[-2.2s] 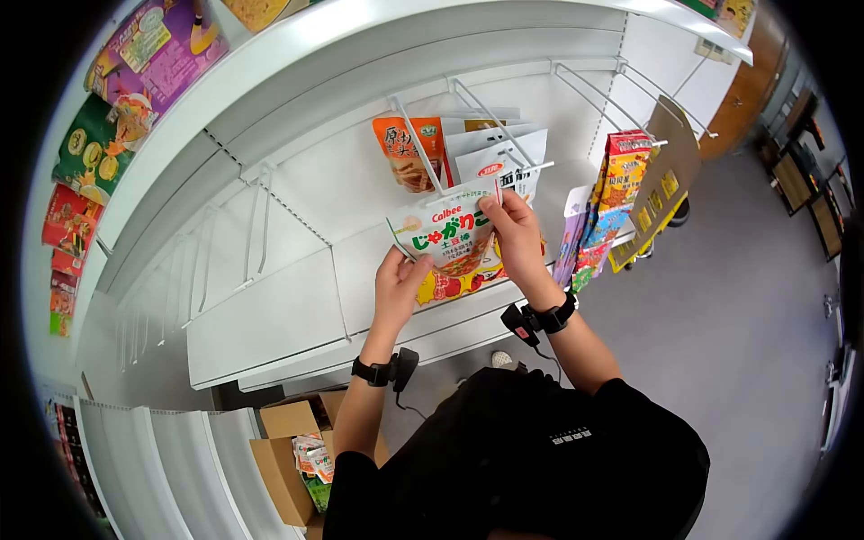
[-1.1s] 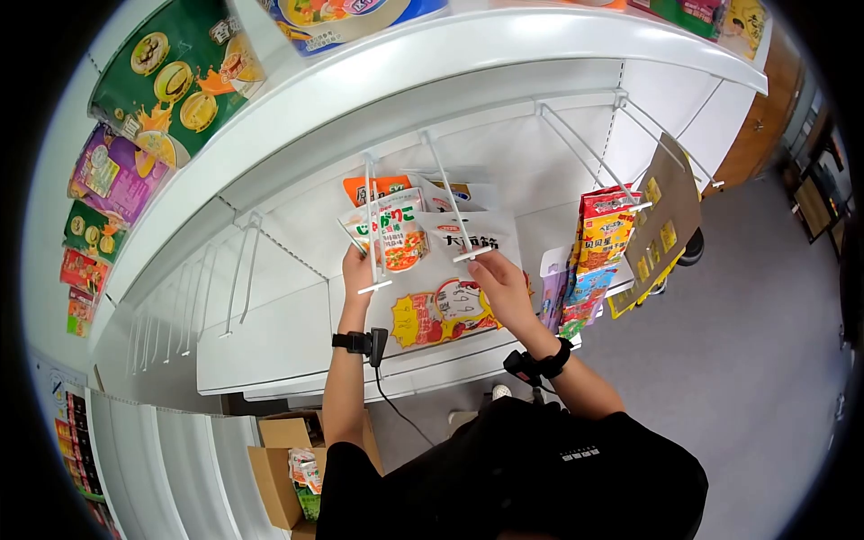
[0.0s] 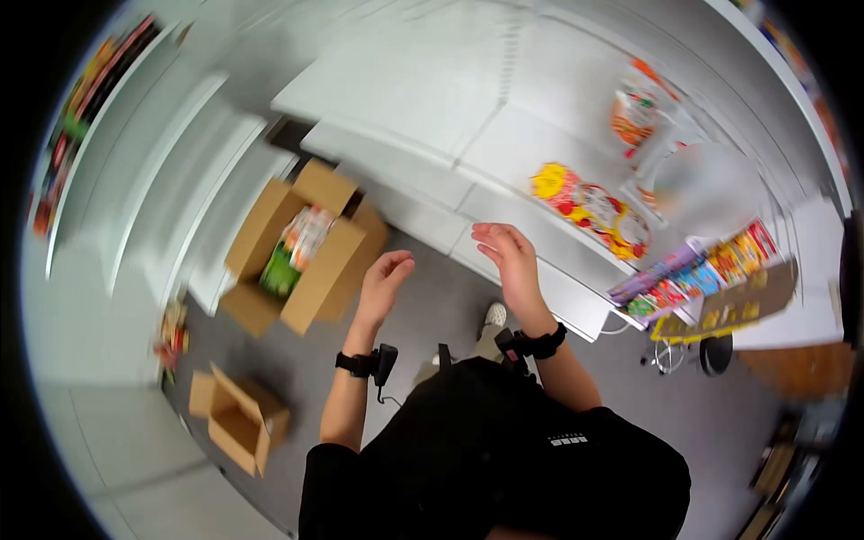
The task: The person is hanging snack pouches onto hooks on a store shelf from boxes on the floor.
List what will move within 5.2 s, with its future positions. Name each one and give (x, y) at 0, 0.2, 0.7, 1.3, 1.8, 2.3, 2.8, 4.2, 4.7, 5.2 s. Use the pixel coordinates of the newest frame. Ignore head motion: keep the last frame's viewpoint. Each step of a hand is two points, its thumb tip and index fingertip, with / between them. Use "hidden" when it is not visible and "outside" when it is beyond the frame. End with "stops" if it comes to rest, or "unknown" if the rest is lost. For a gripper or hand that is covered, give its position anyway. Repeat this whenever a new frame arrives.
white Calbee Jagariko snack pouch: (306, 244) (306, 244) (306, 244) (306, 244) (306, 244) (306, 244) (308, 241) (471, 255) (593, 212) (648, 143)
left hand: (409, 263)/(411, 256) (341, 312)/(345, 305) (275, 356)/(281, 350) (254, 285)/(263, 285) (282, 288)/(285, 294) (293, 264)/(293, 270) (307, 250)/(306, 258) (430, 255)/(438, 256) (541, 214)/(553, 209) (596, 151)/(606, 142)
right hand: (497, 227)/(483, 228) (425, 247)/(414, 249) (321, 247)/(317, 253) (306, 196)/(305, 203) (333, 199)/(329, 202) (331, 217)/(327, 219) (347, 237)/(342, 238) (479, 296)/(489, 281) (574, 250)/(603, 240) (637, 176)/(660, 171)

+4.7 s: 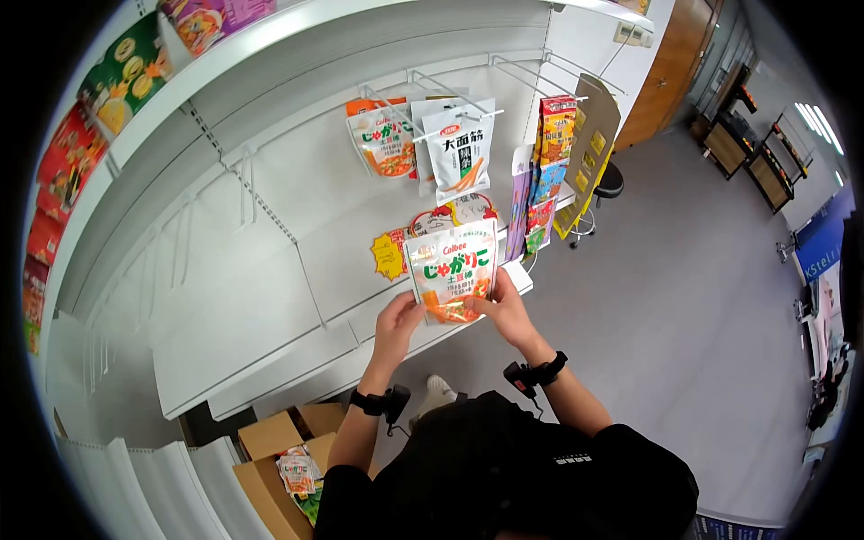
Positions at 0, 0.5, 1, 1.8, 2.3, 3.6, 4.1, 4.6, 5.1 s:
white Calbee Jagariko snack pouch: (452, 271) (425, 178) (416, 166) (392, 151) stops
white Calbee Jagariko snack pouch: (298, 472) (298, 472) (298, 472) (298, 472) (298, 472) (298, 472) (297, 471) (295, 474) (271, 470)
left hand: (423, 310)/(423, 295) (400, 224)/(397, 206) (395, 223)/(386, 205) (372, 279)/(356, 263) (313, 402)/(299, 391) (321, 502)/(326, 500) (309, 481)/(312, 479) (297, 485)/(302, 485) (279, 495)/(283, 492)
right hand: (470, 303)/(475, 270) (444, 202)/(451, 174) (433, 189)/(434, 166) (412, 179)/(419, 174) (346, 278)/(347, 296) (250, 423)/(260, 434) (274, 407)/(283, 418) (275, 426)/(283, 435) (277, 461)/(281, 462)

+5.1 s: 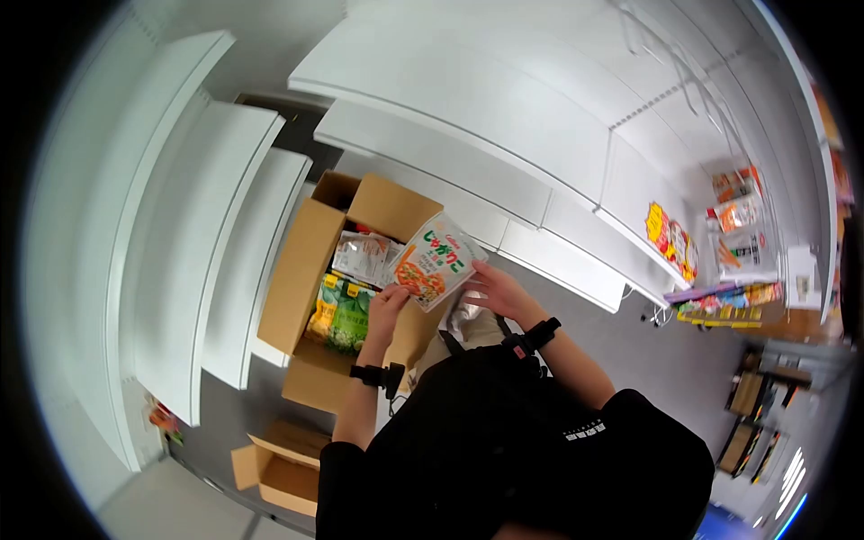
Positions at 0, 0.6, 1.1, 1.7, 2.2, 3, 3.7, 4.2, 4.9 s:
white Calbee Jagariko snack pouch: (435, 261) (624, 330) (676, 406) (708, 351) (728, 289) (751, 249) (746, 238) (745, 221) (741, 231)
left hand: (404, 292)/(412, 291) (562, 319)/(560, 314) (662, 391)/(664, 382) (693, 342)/(691, 339) (714, 282)/(713, 279) (736, 247)/(734, 239) (731, 240)/(729, 233) (732, 218)/(727, 219) (677, 254)/(671, 252)
right hand: (479, 264)/(466, 266) (639, 340)/(632, 328) (689, 412)/(685, 402) (722, 355)/(717, 346) (740, 293)/(734, 285) (760, 252)/(757, 245) (756, 238)/(750, 235) (754, 224)/(747, 218) (700, 267)/(688, 257)

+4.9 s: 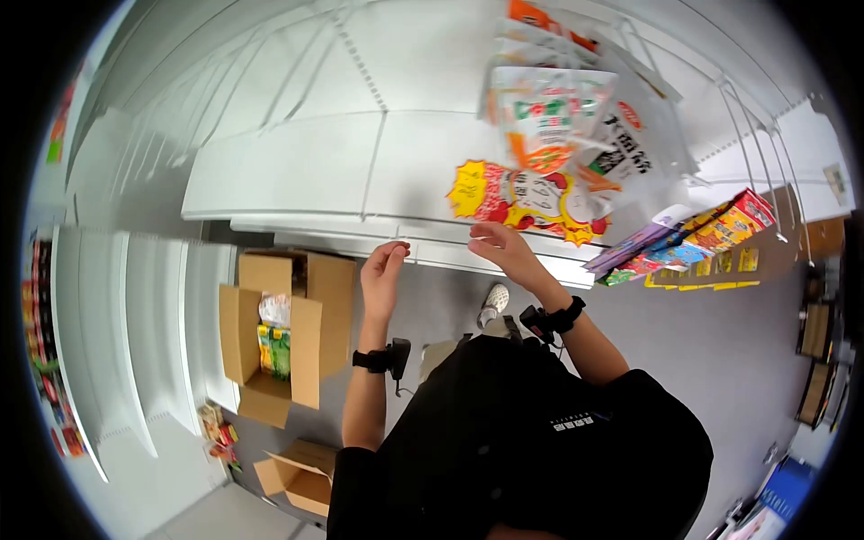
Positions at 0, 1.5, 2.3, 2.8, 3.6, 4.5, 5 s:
white Calbee Jagariko snack pouch: (275, 310) (275, 310) (275, 310) (277, 307) (270, 325) (390, 451) (439, 392)
left hand: (398, 249)/(404, 246) (272, 365)/(280, 362) (278, 329)/(282, 328) (281, 316)/(285, 318) (266, 333)/(270, 332) (352, 429)/(361, 430) (408, 400)/(427, 379)
right hand: (473, 246)/(475, 230) (250, 293)/(256, 301) (270, 295)/(271, 301) (276, 311)/(277, 315) (293, 346)/(293, 343) (404, 465)/(406, 453) (458, 412)/(460, 394)

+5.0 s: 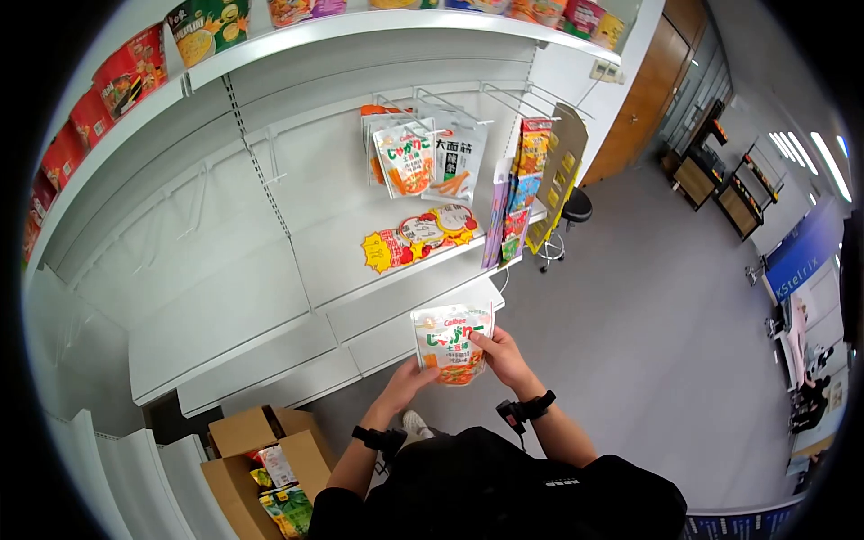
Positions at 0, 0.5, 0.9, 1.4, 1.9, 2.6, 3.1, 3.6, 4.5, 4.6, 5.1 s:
white Calbee Jagariko snack pouch: (454, 343) (430, 274) (432, 179) (421, 173) (411, 162) (407, 157) (413, 162) stops
left hand: (438, 370)/(438, 356) (425, 305)/(428, 297) (421, 221)/(418, 218) (420, 208)/(416, 205) (413, 195)/(405, 191) (398, 232)/(386, 227) (328, 375)/(318, 369) (322, 508)/(323, 502) (288, 490)/(296, 491) (286, 486)/(294, 488) (280, 470)/(286, 472)
right hand: (476, 334)/(467, 328) (451, 263)/(443, 259) (455, 166)/(445, 164) (443, 155)/(436, 155) (425, 147)/(418, 146) (425, 157)/(421, 161) (395, 251)/(390, 265) (272, 404)/(282, 420) (244, 415)/(251, 425) (253, 408)/(260, 418) (286, 400)/(289, 409)

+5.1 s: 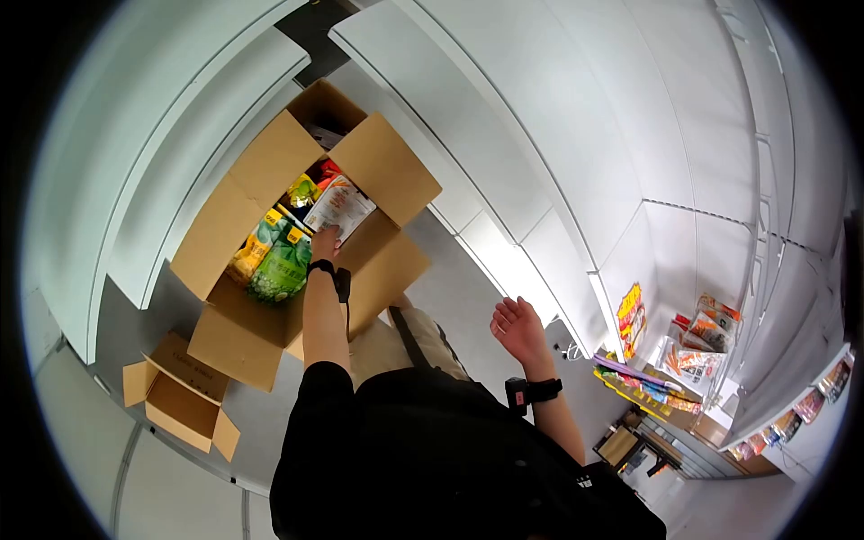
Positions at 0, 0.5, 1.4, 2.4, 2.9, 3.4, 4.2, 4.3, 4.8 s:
white Calbee Jagariko snack pouch: (340, 209) (341, 238) (540, 437) (688, 395) (697, 380) (698, 376) (695, 365) stops
left hand: (336, 225)/(335, 231) (320, 250)/(321, 256) (520, 419)/(518, 428) (640, 374)/(637, 376) (651, 358)/(648, 360) (644, 376)/(641, 371) (525, 449)/(525, 443) (487, 463)/(488, 457) (373, 485)/(374, 477)
right hand: (521, 299)/(507, 302) (484, 294)/(470, 296) (575, 440)/(576, 416) (690, 406)/(689, 400) (700, 391)/(698, 387) (704, 385)/(700, 384) (618, 379)/(603, 372) (605, 381)/(590, 376) (526, 398)/(512, 399)

